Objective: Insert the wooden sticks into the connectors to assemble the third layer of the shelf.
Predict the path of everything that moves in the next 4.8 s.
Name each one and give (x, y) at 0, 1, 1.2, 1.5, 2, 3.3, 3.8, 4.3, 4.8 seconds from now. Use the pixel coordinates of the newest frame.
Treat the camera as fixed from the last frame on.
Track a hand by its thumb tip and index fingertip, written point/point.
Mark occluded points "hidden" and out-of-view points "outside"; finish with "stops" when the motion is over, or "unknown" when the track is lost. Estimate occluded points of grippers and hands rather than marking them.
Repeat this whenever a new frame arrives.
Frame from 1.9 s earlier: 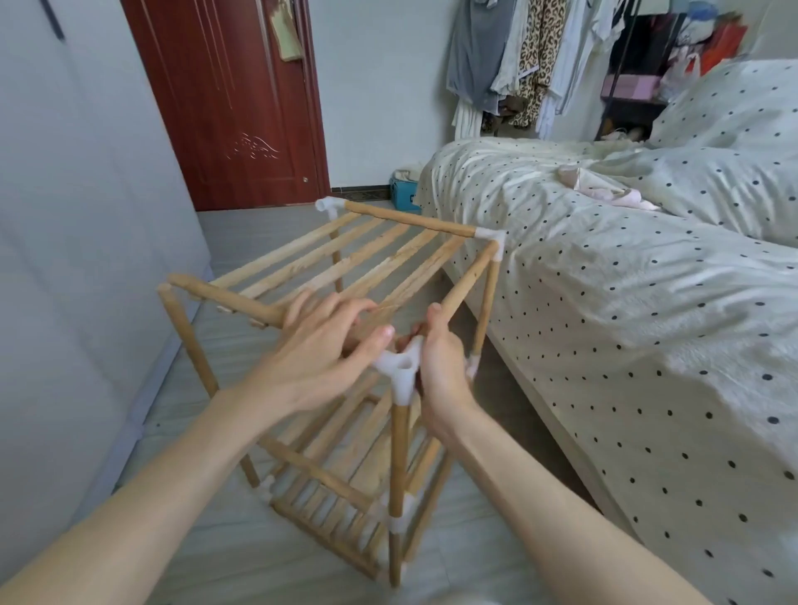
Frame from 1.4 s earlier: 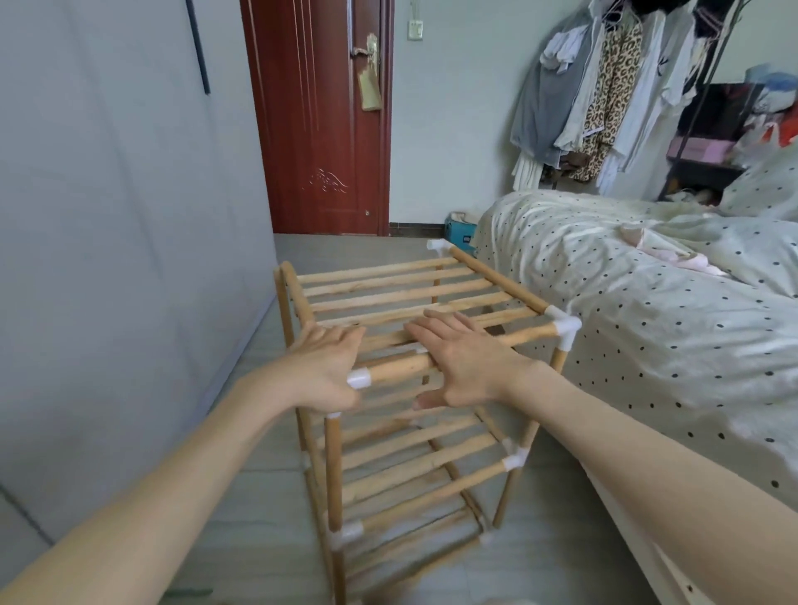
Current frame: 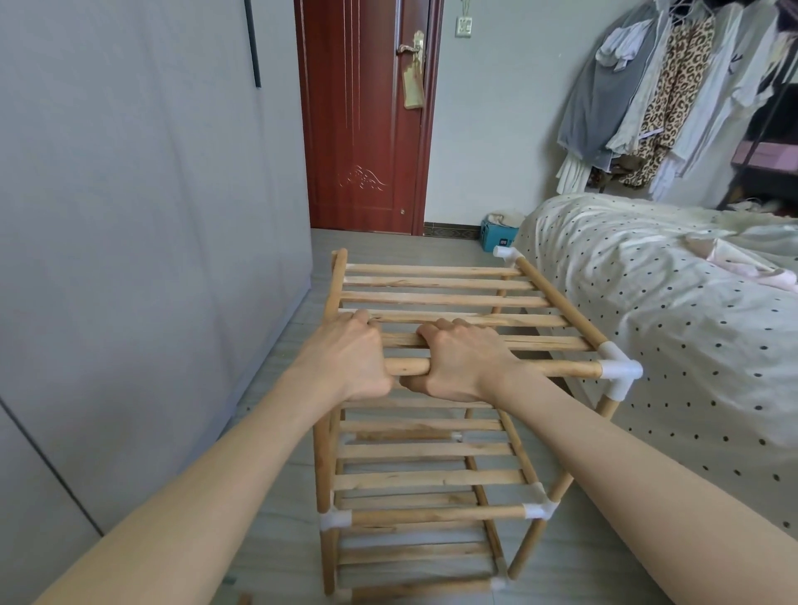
wooden slatted shelf: (443, 412) (453, 411) (445, 414) (451, 418) (446, 412) (469, 412) (432, 398) (439, 410) (439, 410)
left hand: (385, 365)/(377, 332) (430, 378)/(447, 358) (488, 398)/(481, 386) (530, 395)/(512, 382) (538, 393)/(522, 381) (387, 382)/(405, 338) (504, 402)/(512, 345) (290, 494)/(297, 475) outside
right hand: (398, 370)/(418, 339) (565, 371)/(537, 311) (606, 393)/(603, 361) (584, 458)/(582, 452) (599, 452)/(593, 464) (550, 347)/(630, 344) (539, 349)/(533, 334) (347, 476)/(342, 448) outside

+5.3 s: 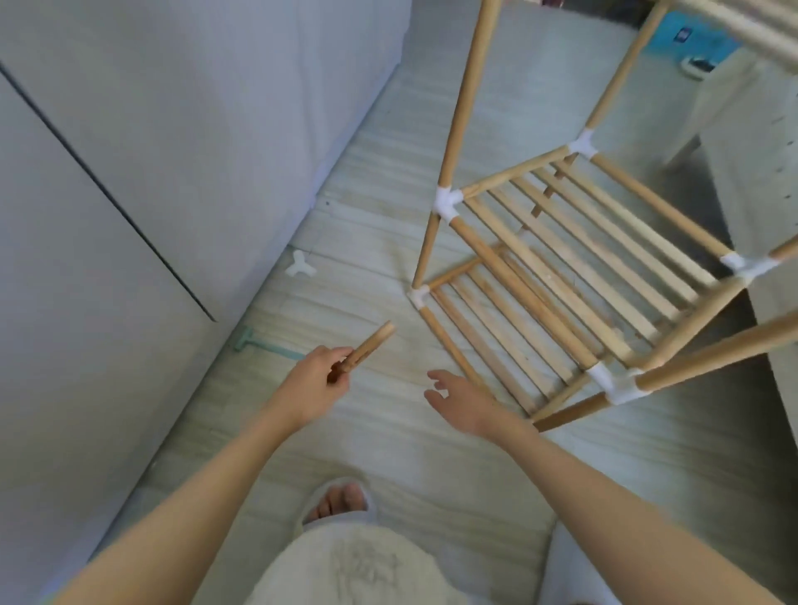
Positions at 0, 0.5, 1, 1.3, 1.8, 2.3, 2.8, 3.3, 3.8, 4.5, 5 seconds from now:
wooden slatted shelf: (586, 256) (586, 256) (586, 256) (586, 256) (586, 256) (618, 266) (610, 265) (615, 266) (616, 272) (619, 267) (623, 267)
wooden stick: (339, 367) (409, 230) (593, 155) (684, 115) (750, 176) outside outside outside outside outside outside
left hand: (343, 376)/(354, 358) (444, 218)/(482, 174) (617, 209)/(765, 170) (646, 229)/outside (646, 163)/(744, 49) (760, 149)/outside (665, 123)/(622, 7) (651, 75)/outside (615, 108)/(692, 15) (764, 102)/(691, 121) (766, 115)/(741, 120)
right hand: (424, 386)/(428, 370) (649, 282)/(650, 283) outside outside outside outside outside outside outside outside outside

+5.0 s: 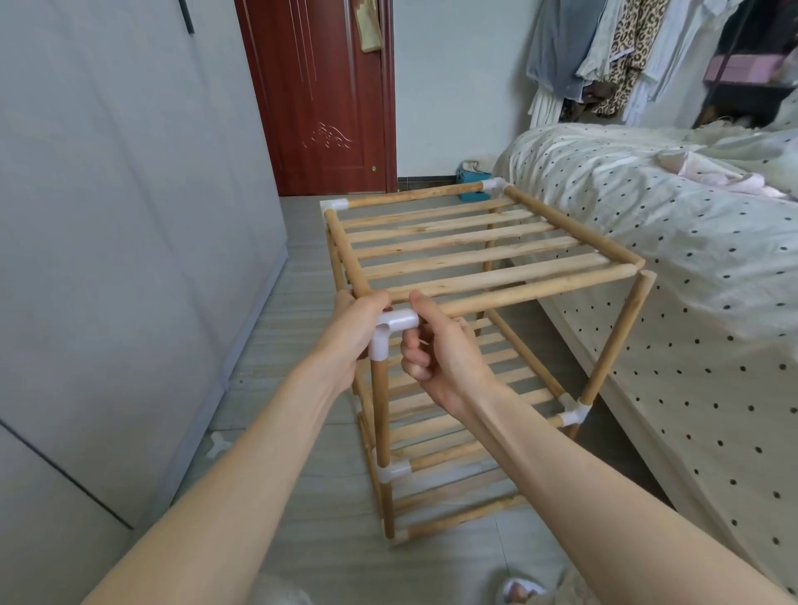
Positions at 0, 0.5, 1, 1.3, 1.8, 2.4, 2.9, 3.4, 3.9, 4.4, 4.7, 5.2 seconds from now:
wooden slatted shelf: (461, 355) (456, 351) (464, 352) (464, 352) (464, 352) (464, 352) (464, 352) (464, 352) (448, 354) (414, 354) (404, 358) (397, 355)
wooden stick: (524, 292) (514, 282) (526, 277) (526, 277) (526, 277) (526, 277) (526, 277) (526, 277) (472, 277) (425, 281) (400, 287) (377, 288)
white plastic corner connector: (218, 444) (218, 444) (218, 444) (218, 444) (218, 444) (252, 490) (229, 426) (384, 354) (523, 283) (589, 274) (602, 283) (583, 295)
left hand: (385, 293)/(377, 298) (383, 283)/(384, 294) (317, 349)/(327, 354) (229, 456)/(235, 458) (210, 467)/(212, 439) (249, 488)/(250, 481) (220, 424)/(231, 408) (368, 342)/(382, 319) (349, 316)/(356, 287) (394, 310)/(401, 273) (482, 299)/(480, 266) (536, 300)/(525, 281)
right hand: (405, 295)/(401, 324) (409, 288)/(407, 315) (320, 407)/(317, 439) (270, 456)/(277, 462) (285, 472)/(282, 449) (294, 500)/(300, 483) (259, 444)/(259, 433) (390, 373)/(380, 375) (517, 296)/(520, 305) (582, 281)/(584, 284) (595, 293)/(593, 295) (575, 310)/(597, 308)

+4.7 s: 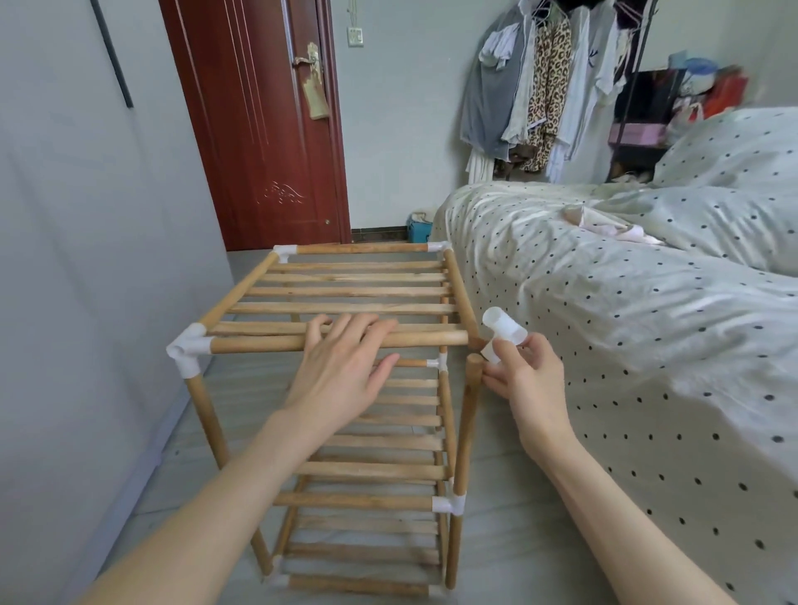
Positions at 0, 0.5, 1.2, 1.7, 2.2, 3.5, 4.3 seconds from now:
wooden stick: (337, 341) (313, 343) (306, 340) (301, 340) (291, 334) (249, 332) (251, 333)
white plastic corner connector: (501, 332) (484, 345) (465, 347) (458, 347) (443, 344) (331, 392) (315, 400)
left hand: (394, 354)/(392, 322) (442, 352)/(435, 333) (449, 342)/(450, 336) (432, 341)/(440, 341) (411, 331)/(427, 332) (357, 388)/(328, 393) (348, 385)/(320, 397)
right hand: (495, 341)/(494, 343) (479, 359)/(496, 356) (456, 366)/(479, 363) (455, 374)/(469, 358) (446, 387)/(440, 386) (383, 342)/(363, 358) (386, 335)/(362, 351)

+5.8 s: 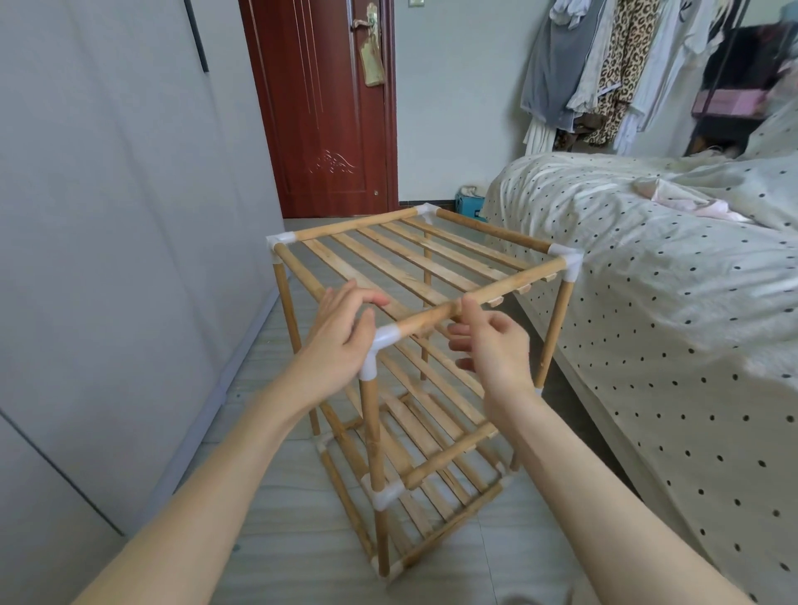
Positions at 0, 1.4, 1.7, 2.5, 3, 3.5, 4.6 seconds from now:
wooden slatted shelf: (411, 374) (403, 363) (395, 365) (400, 360) (399, 353) (398, 352) (405, 359)
wooden stick: (314, 286) (309, 286) (316, 289) (368, 304) (372, 301) (372, 297) (404, 312)
white plastic corner connector: (374, 344) (386, 363) (413, 359) (501, 343) (509, 336) (505, 332) hidden
left hand: (369, 308)/(396, 306) (365, 294)/(388, 299) (382, 292)/(412, 300) (405, 276)/(444, 288) (425, 284)/(454, 282) (426, 279)/(454, 281) (403, 276)/(385, 289)
right hand: (465, 298)/(453, 318) (447, 287)/(436, 319) (497, 283)/(483, 306) (559, 303)/(513, 295) (579, 306)/(525, 294) (560, 307)/(518, 297) (461, 277)/(486, 306)

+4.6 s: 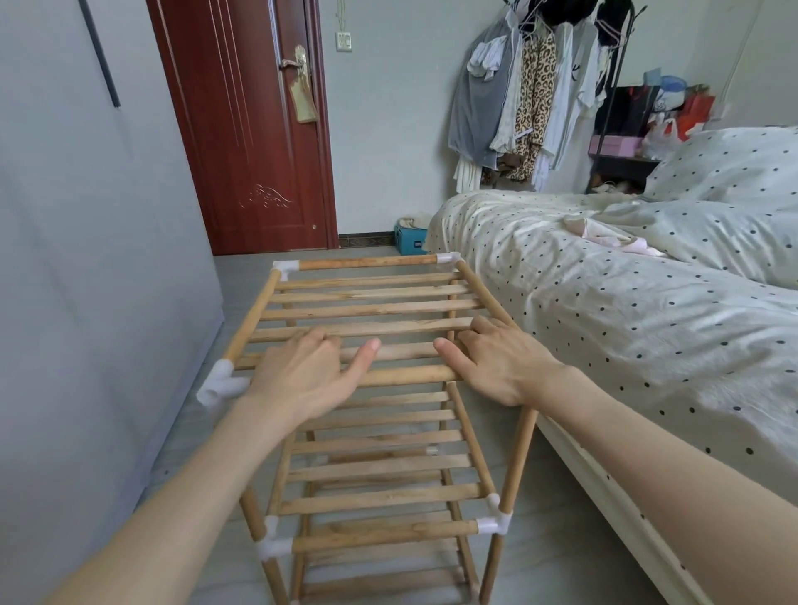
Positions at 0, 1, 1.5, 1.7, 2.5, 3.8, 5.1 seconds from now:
wooden slatted shelf: (380, 430) (382, 431) (379, 428) (379, 428) (413, 457) (390, 435) (377, 457)
wooden stick: (374, 377) (381, 375) (378, 376) (364, 377) (296, 363) (260, 322) (336, 269)
white plastic corner connector: hidden hidden hidden hidden (398, 439) (239, 409) (239, 280)
left hand: (374, 340)/(349, 348) (358, 338)/(348, 358) (301, 341)/(287, 375) (281, 334)/(289, 356) (371, 394)/(382, 414) (231, 351)/(266, 346) (323, 358)/(316, 364)
right hand: (435, 336)/(459, 360) (443, 328)/(459, 347) (442, 325)/(465, 354) (432, 332)/(455, 362) (446, 366)/(453, 387) (299, 402)/(307, 385) (398, 406)/(397, 341)

